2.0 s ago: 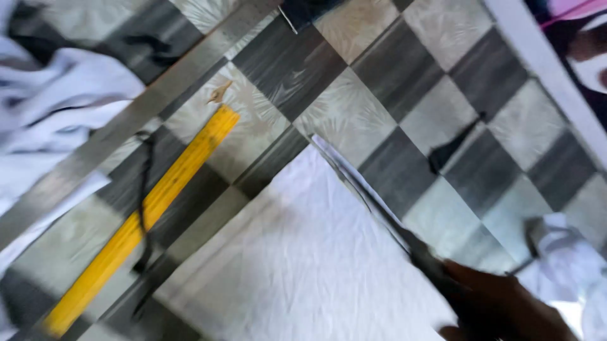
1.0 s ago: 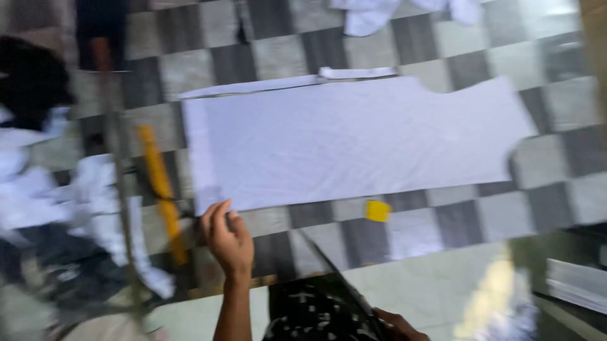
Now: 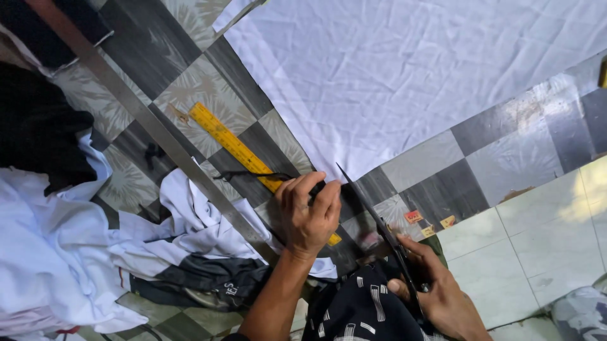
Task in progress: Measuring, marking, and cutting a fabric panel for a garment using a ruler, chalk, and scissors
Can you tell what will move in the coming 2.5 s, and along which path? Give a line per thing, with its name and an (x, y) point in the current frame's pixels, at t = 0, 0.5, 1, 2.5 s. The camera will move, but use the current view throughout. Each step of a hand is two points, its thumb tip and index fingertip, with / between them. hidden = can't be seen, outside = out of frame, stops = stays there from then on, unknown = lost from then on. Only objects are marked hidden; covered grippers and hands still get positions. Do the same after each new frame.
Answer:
large black tailor scissors: (387, 235) (379, 226) (371, 209) (333, 147)
right hand: (389, 278)/(397, 235) (380, 271)/(390, 229) (373, 258)/(384, 220) (333, 198)/(345, 163)

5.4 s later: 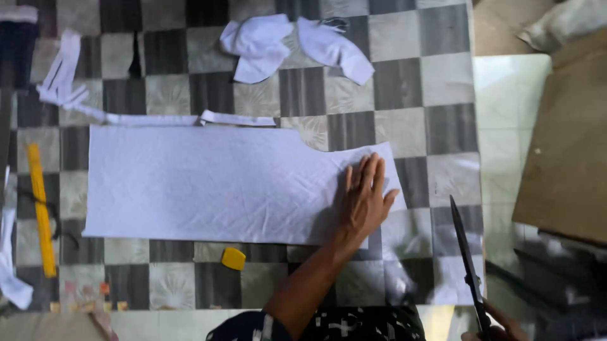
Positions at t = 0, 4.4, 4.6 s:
left hand: (396, 191)/(382, 161) (407, 206)/(398, 198) (407, 207)/(399, 199)

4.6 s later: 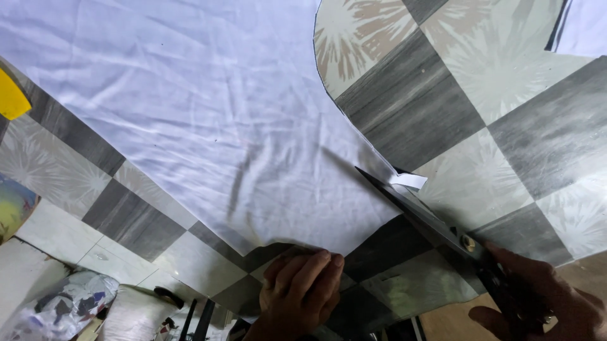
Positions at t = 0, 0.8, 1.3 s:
large black tailor scissors: (461, 244) (438, 236) (402, 228)
left hand: (337, 277)/(340, 258) (330, 283)/(339, 258) (322, 279)/(335, 260)
right hand: (471, 305)/(494, 246) (441, 295)/(452, 236) (397, 296)/(430, 238)

